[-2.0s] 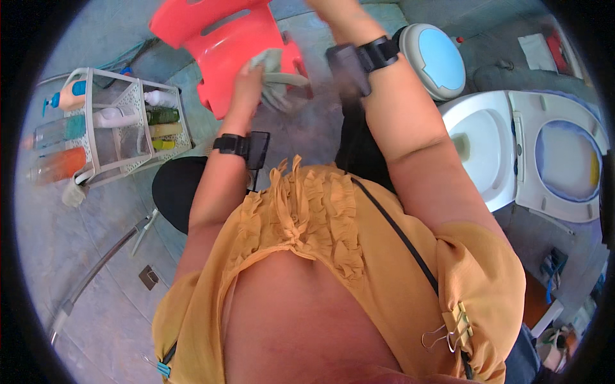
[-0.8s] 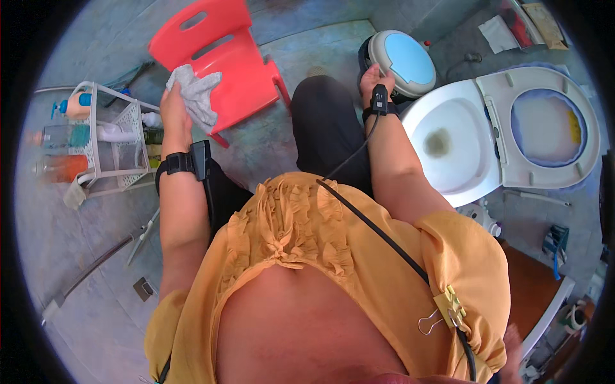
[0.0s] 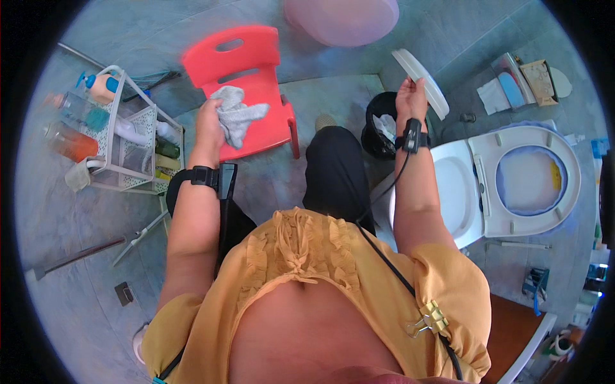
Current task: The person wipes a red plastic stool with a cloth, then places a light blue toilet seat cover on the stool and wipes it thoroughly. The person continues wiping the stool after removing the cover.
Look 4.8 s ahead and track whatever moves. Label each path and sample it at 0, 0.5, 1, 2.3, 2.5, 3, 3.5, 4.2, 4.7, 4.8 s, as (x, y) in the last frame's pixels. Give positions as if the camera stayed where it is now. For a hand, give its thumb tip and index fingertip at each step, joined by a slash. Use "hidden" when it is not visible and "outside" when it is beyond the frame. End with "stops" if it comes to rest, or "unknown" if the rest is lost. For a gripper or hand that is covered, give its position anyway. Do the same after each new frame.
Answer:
light grey cloth: (236, 113) (231, 134) (246, 118) (258, 64) (257, 68) (281, 73) (281, 90) (277, 108) (277, 93) (272, 92)
round white and light blue bin lid: (421, 83) (203, 108) (161, 109) (232, 134) (231, 138) (248, 124) (251, 132) (244, 128) (242, 132) (242, 132)
left hand: (217, 95)/(230, 91) (201, 91)/(230, 92) (202, 91)/(208, 83) (198, 140)/(224, 120) (193, 135)/(217, 120) (228, 116)/(219, 117) (231, 123)/(223, 123) (247, 133)/(229, 124) (255, 140)/(236, 127) (255, 139)/(235, 127)
right hand: (422, 80)/(417, 76) (258, 89)/(252, 80) (250, 109)/(237, 100) (254, 88)/(248, 78) (252, 91)/(248, 79) (264, 92)/(284, 90) (273, 100)/(287, 101) (249, 131)/(242, 113) (250, 107)/(246, 92) (243, 113)/(236, 100)

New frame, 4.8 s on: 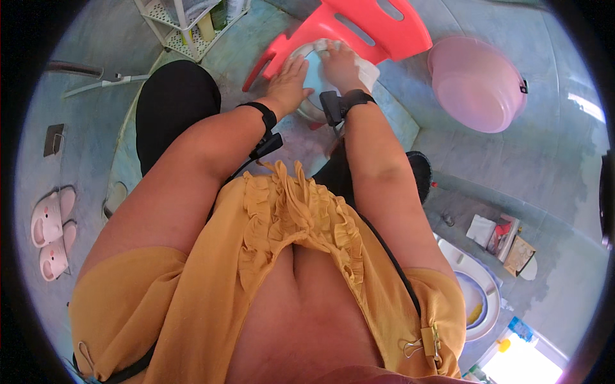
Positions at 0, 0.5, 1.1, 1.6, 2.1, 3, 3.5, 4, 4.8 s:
light grey cloth: (360, 69) (351, 63) (354, 61) (349, 94) (347, 85) (338, 70) (341, 68) (344, 36) (388, 50)
round white and light blue bin lid: (322, 79) (322, 79) (322, 79) (322, 79) (326, 80) (327, 78) (328, 75) (341, 70) (367, 60)
left hand: (310, 89)/(305, 61) (311, 89)/(305, 61) (310, 91)/(305, 62) (308, 85)/(306, 60) (284, 76)/(289, 84) (285, 74)/(292, 81) (288, 71)/(290, 79) (313, 37)/(319, 44) (348, 6)/(334, 27)
right hand: (321, 57)/(326, 40) (340, 67)/(344, 52) (343, 64)/(352, 52) (318, 97)/(320, 74) (318, 86)/(315, 64) (310, 74)/(299, 58) (308, 67)/(299, 53) (346, 45)/(345, 32) (392, 40)/(389, 39)

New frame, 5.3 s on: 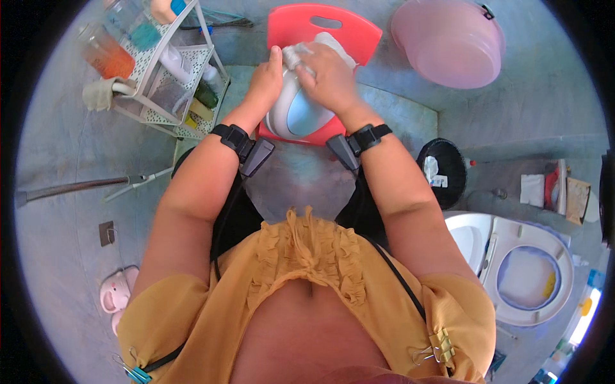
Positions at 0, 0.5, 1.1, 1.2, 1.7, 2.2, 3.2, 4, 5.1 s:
light grey cloth: (309, 52) (331, 68) (339, 68) (331, 71) (321, 76) (323, 76) (324, 69) (348, 74) (342, 79)
round white and light blue bin lid: (303, 96) (309, 104) (315, 106) (313, 108) (311, 112) (311, 112) (314, 110) (310, 105) (297, 104)
left hand: (274, 46)/(288, 70) (298, 48)/(301, 75) (320, 49)/(320, 69) (322, 49)/(321, 68) (318, 50)/(315, 68) (321, 51)/(317, 71) (325, 51)/(317, 67) (315, 49)/(306, 74) (292, 50)/(286, 68)
right hand: (299, 68)/(300, 55) (330, 71)/(324, 57) (340, 75)/(340, 64) (332, 77)/(332, 66) (323, 80)/(322, 68) (325, 79)/(323, 67) (331, 71)/(324, 62) (342, 69)/(338, 61) (336, 76)/(336, 66)

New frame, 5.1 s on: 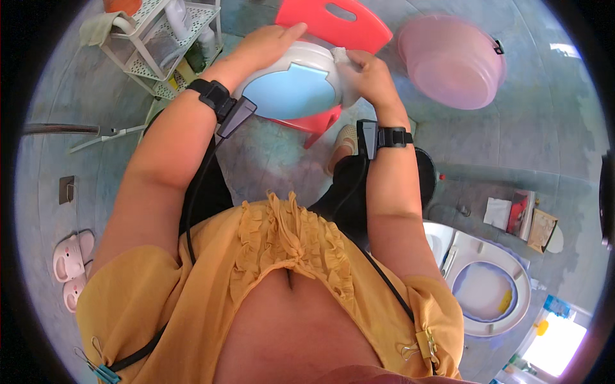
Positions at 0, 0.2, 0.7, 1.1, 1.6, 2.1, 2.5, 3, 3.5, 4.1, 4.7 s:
light grey cloth: (344, 69) (328, 62) (328, 61) (324, 69) (370, 56) (373, 44) (378, 64) (359, 68) (374, 69) (344, 72) (319, 69)
round white and light blue bin lid: (291, 83) (293, 90) (296, 91) (293, 93) (298, 60) (312, 66) (313, 62) (314, 21) (335, 16) (317, 18) (326, 2)
left hand: (306, 28)/(290, 45) (323, 35)/(298, 53) (329, 36)/(303, 55) (328, 35)/(303, 55) outside/(272, 24) (288, 10)/(288, 28) (279, 11)/(282, 22) (244, 2)/(269, 3) outside outside (307, 1)/(322, 3)
right hand: (339, 65)/(341, 56) (326, 61)/(325, 48) (330, 61)/(330, 52) (324, 60)/(324, 51) (378, 47)/(373, 44) (367, 42)/(363, 38) (379, 45)/(363, 48) (380, 40)/(362, 34) (406, 41)/(385, 27) (384, 45)/(367, 34) (371, 46)/(348, 33)

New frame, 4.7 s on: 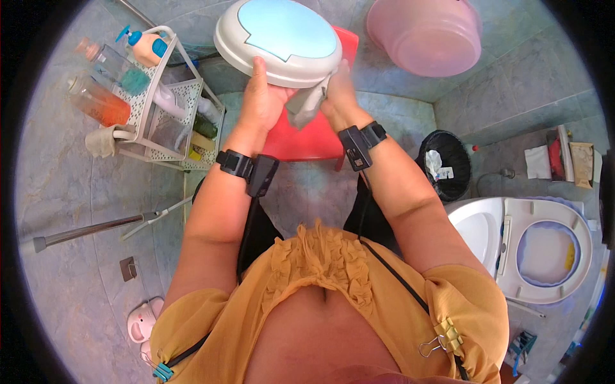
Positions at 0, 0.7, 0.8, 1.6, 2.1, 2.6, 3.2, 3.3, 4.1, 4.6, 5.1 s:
light grey cloth: (309, 101) (319, 49) (335, 43) (367, 58) (329, 74) (314, 73) (305, 61) (297, 60) (311, 65) (304, 100) (319, 64)
round white and light blue bin lid: (279, 41) (265, 49) (269, 50) (317, 29) (279, 44) (321, 79) (330, 80) (326, 79) (325, 79) (297, 74) (328, 93)
left hand: (257, 55)/(275, 45) (281, 88)/(286, 64) (277, 95)/(282, 71) (242, 60)/(263, 58) (235, 64)/(239, 50) (271, 74)/(283, 68) (293, 85)/(294, 67) (286, 79)/(289, 66) (279, 78)/(285, 63) (257, 72)/(262, 62) (297, 82)/(298, 73)
right hand: (342, 58)/(317, 55) (310, 61)/(307, 37) (331, 49)/(327, 39) (343, 61)/(354, 36) (292, 107)/(270, 101) (307, 69)/(328, 32) (308, 71)/(304, 50) (300, 78)/(290, 59) (315, 68)/(304, 52) (310, 106)/(312, 100) (321, 60)/(320, 47)

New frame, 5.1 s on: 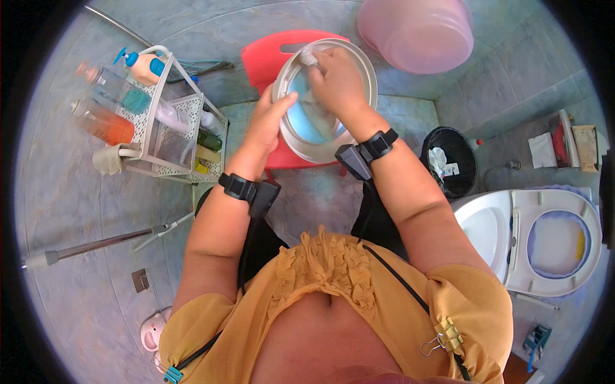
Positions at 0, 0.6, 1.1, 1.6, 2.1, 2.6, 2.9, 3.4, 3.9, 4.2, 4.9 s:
light grey cloth: (312, 72) (313, 77) (329, 93) (319, 88) (324, 97) (292, 134) (305, 122) (292, 139) (312, 109) (286, 152) (280, 146)
round white and light blue bin lid: (324, 100) (320, 98) (304, 93) (286, 73) (288, 74) (287, 72) (273, 62) (285, 68) (282, 69) (284, 72) (292, 66)
left hand: (292, 92)/(293, 82) (274, 86)/(282, 80) (280, 97)/(275, 75) (249, 82)/(247, 65) (254, 83)/(250, 67) (261, 86)/(249, 69) (240, 81)/(233, 67) (265, 81)/(249, 66) (259, 81)/(245, 68) (260, 84)/(250, 71) (268, 77)/(258, 68)
right hand: (313, 67)/(312, 55) (317, 73)/(309, 61) (338, 77)/(337, 67) (335, 78)/(334, 65) (335, 77)/(334, 68) (297, 125)/(302, 125) (312, 102)/(311, 99) (286, 129)/(289, 131) (307, 110)/(311, 108) (284, 131)/(290, 130) (275, 120)/(271, 114)

